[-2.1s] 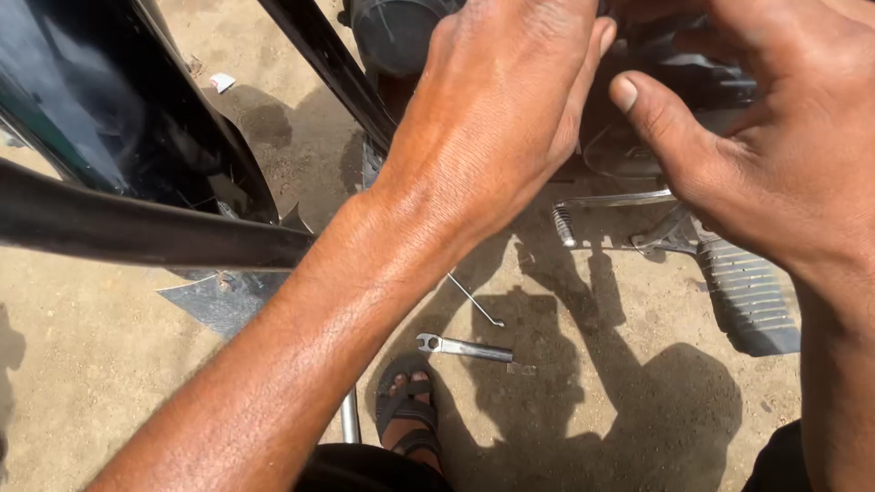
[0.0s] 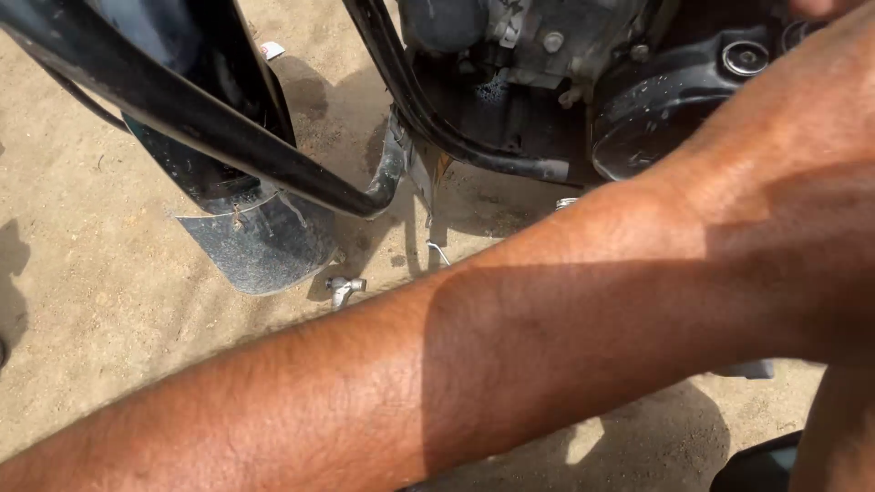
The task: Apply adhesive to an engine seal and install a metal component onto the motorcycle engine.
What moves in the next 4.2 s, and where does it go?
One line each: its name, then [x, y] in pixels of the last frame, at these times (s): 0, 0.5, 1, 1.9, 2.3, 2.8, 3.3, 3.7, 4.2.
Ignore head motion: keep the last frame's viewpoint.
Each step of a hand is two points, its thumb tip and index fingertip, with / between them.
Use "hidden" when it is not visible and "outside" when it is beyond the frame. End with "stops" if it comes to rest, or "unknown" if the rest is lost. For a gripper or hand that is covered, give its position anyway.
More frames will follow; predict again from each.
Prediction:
blue and white Resi Bond carton: hidden outside [756, 62] [686, 97] [592, 170] [635, 154] [606, 148] [580, 173] [579, 183]
left hand: [837, 71]/[798, 58] outside [768, 133]/[725, 34] [726, 193]/[608, 16] [588, 270]/[579, 71] [603, 247]/[637, 72] [561, 202]/[584, 118] [536, 195]/[565, 137] [609, 198]/[596, 138]

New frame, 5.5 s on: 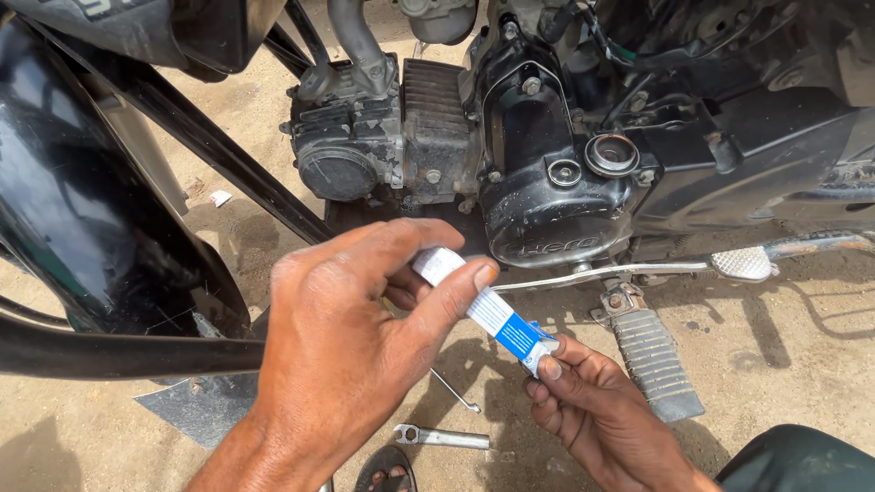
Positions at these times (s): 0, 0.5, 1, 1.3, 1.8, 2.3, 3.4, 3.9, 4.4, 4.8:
blue and white Resi Bond carton: [481, 306] [483, 291] [533, 333] [564, 359] [620, 405] stops
blue and white adhesive tube: hidden [532, 330] [511, 340] [517, 337] [492, 270] [470, 276] [475, 289] [475, 283] [486, 282] [466, 289]
small white tube cap: hidden [515, 299] [544, 339] [541, 311] [533, 251] [521, 263] [537, 255] [517, 251] [540, 241] [522, 260]
left hand: [483, 274]/[457, 239] [486, 329]/[470, 263] [519, 365]/[512, 337] [515, 371]/[504, 342] [504, 289]/[481, 254] [485, 290]/[477, 281] [490, 302]/[480, 276] [482, 297]/[483, 270] [491, 291]/[497, 258] [486, 298]/[482, 279]
right hand: [552, 361]/[534, 351] [557, 358]/[530, 337] [526, 373]/[508, 361] [558, 330]/[538, 370] [532, 253]/[529, 245] [517, 281]/[512, 247] [538, 275]/[526, 243] [511, 273]/[506, 232] [535, 265]/[531, 222] [531, 270]/[526, 238]

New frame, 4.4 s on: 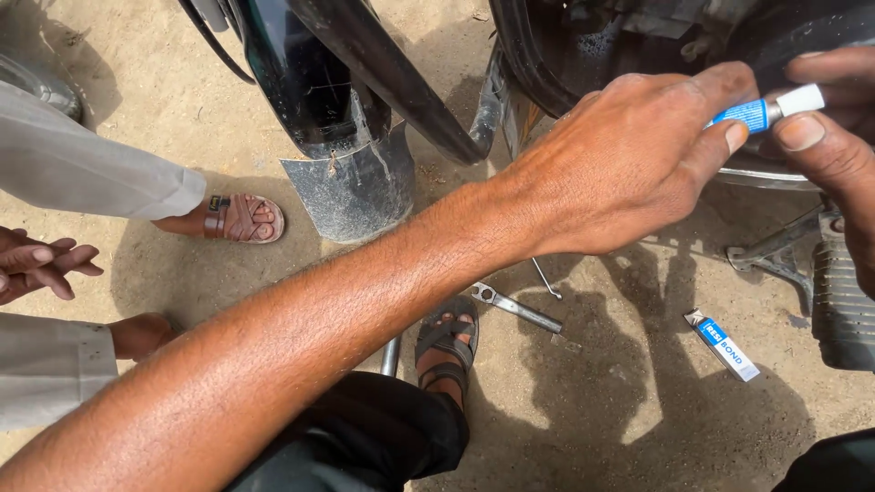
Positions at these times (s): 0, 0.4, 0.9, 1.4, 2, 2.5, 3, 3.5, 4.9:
blue and white adhesive tube: [734, 120] [701, 125] [701, 140] [701, 154] hidden hidden [676, 159] [649, 165] [604, 92]
small white tube cap: [800, 100] [766, 117] [753, 141] [744, 145] [750, 149] [760, 159] [715, 143] [703, 142] [650, 67]
left hand: [749, 126]/[757, 97] [748, 130]/[714, 123] [728, 134]/[670, 196] [727, 115]/[682, 189] [742, 118]/[685, 195] [749, 139]/[688, 205] [698, 123]/[679, 191] [697, 147]/[681, 162] [645, 77]/[653, 73]
right hand: [785, 125]/[788, 78] [783, 128]/[782, 93] [739, 145]/[743, 127] [739, 158]/[753, 121] [740, 164]/[749, 132] [743, 176]/[746, 149] [714, 161]/[719, 117] [735, 138]/[716, 127] [709, 19]/outside

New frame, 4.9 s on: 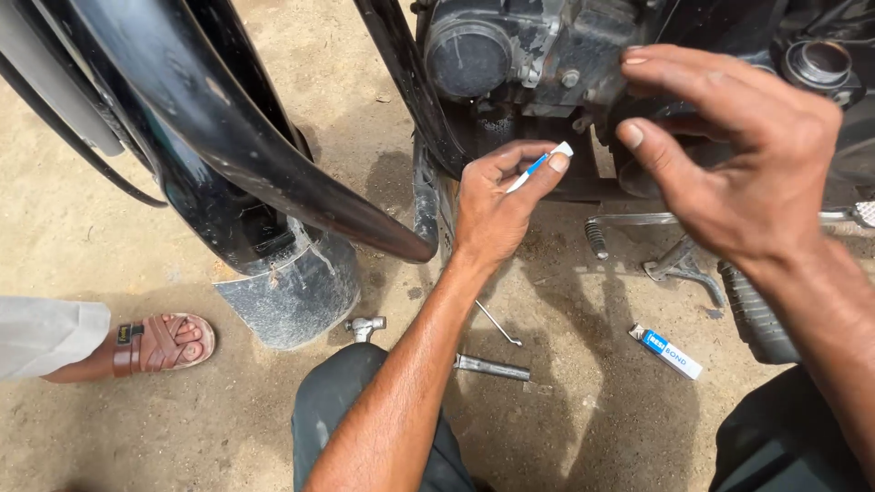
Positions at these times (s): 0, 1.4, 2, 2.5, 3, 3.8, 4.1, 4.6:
blue and white adhesive tube: [529, 174] [570, 169] [558, 144] [566, 150] [552, 144] [592, 191] [730, 127] [675, 139]
small white tube cap: [562, 150] [622, 147] outside hidden hidden hidden hidden hidden
round threaded metal engine plug: [818, 63] [818, 63] [818, 63] [810, 79] [631, 150] [591, 192] [581, 203] [591, 196]
left hand: [562, 161]/[564, 153] [610, 158]/[607, 153] [557, 140]/[578, 146] [578, 151]/[588, 140] [573, 145]/[569, 121] [611, 219]/[572, 112] [583, 201]/[592, 181] [607, 216]/[595, 185]
right hand: [612, 134]/[618, 89] [626, 159]/[610, 130] outside [766, 127]/[843, 68] [618, 193]/[640, 112] [604, 200]/[588, 173] [735, 104]/[722, 71] [642, 172]/[631, 149]

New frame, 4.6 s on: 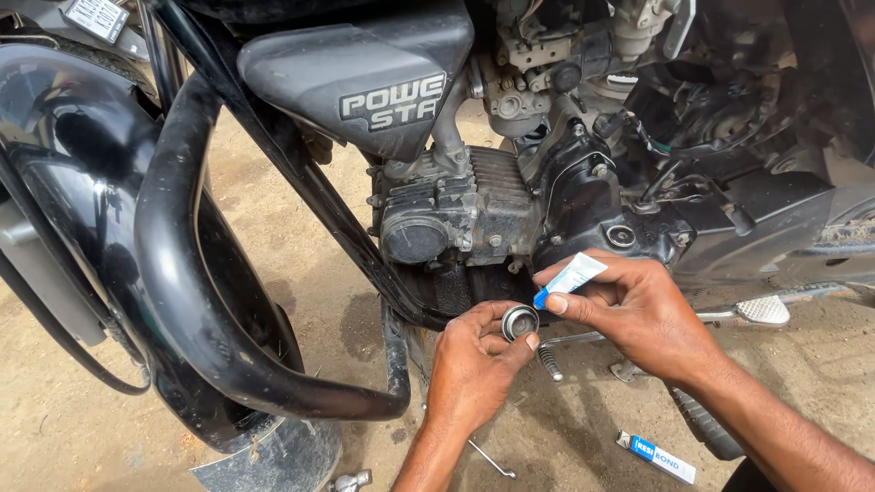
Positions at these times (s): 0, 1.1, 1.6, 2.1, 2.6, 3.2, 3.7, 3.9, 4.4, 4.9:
round threaded metal engine plug: [521, 323] [527, 330] [525, 320] [520, 301] [514, 299] [510, 302] [520, 311] [520, 311] [529, 319] [535, 320]
left hand: [535, 340]/[523, 313] [543, 353]/[528, 317] [536, 343]/[530, 311] [525, 323]/[530, 297] [516, 316]/[514, 304] [521, 319]/[507, 311] [539, 336]/[514, 316] [540, 335]/[508, 315] [546, 346]/[518, 318] [543, 351]/[520, 310]
right hand: [550, 306]/[541, 286] [552, 313]/[549, 285] [558, 308]/[555, 280] [569, 298]/[569, 274] [565, 300]/[563, 274] [563, 310]/[559, 282] [558, 319]/[555, 289] [558, 319]/[555, 289] [559, 318]/[556, 287] [564, 313]/[562, 284]

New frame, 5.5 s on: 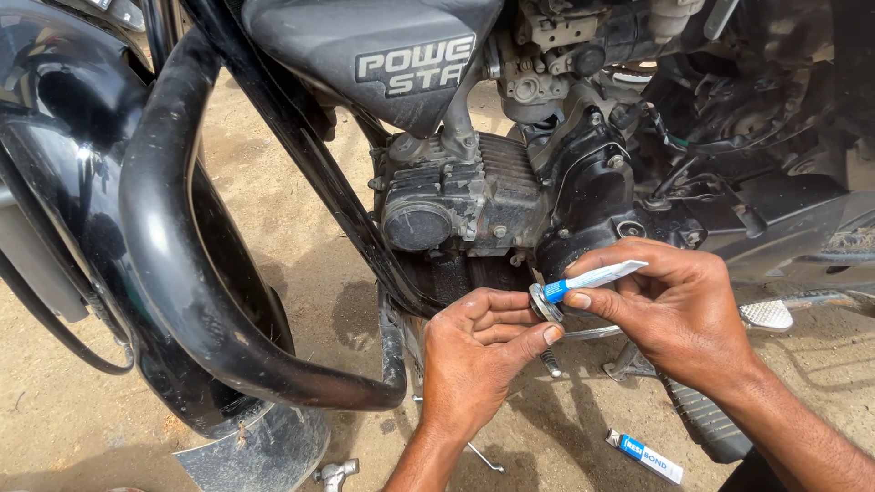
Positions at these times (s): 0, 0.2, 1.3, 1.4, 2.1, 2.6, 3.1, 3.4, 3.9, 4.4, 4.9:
blue and white adhesive tube: [593, 279] [594, 281] [599, 266] [600, 267] [597, 269] [594, 275] [599, 277] [594, 281] [659, 279] [546, 374] [518, 374]
round threaded metal engine plug: [545, 303] [537, 296] [523, 285] [521, 285] [520, 282] [519, 282] [531, 295] [535, 297] [544, 313] [516, 318] [498, 295]
left hand: [552, 331]/[531, 301] [544, 325]/[526, 298] [521, 307]/[511, 286] [520, 306]/[509, 287] [520, 304]/[507, 294] [519, 304]/[503, 290] [528, 313]/[520, 293] [532, 316]/[525, 297] [536, 328]/[521, 302] [518, 341]/[483, 321] [496, 314]/[461, 315]
right hand: [578, 303]/[575, 271] [578, 305]/[576, 276] [587, 288]/[585, 262] [589, 288]/[584, 261] [583, 290]/[579, 264] [575, 296]/[574, 268] [581, 298]/[580, 268] [574, 305]/[573, 271] [649, 282]/[644, 270] [555, 379]/[530, 372] [541, 407]/[524, 402]

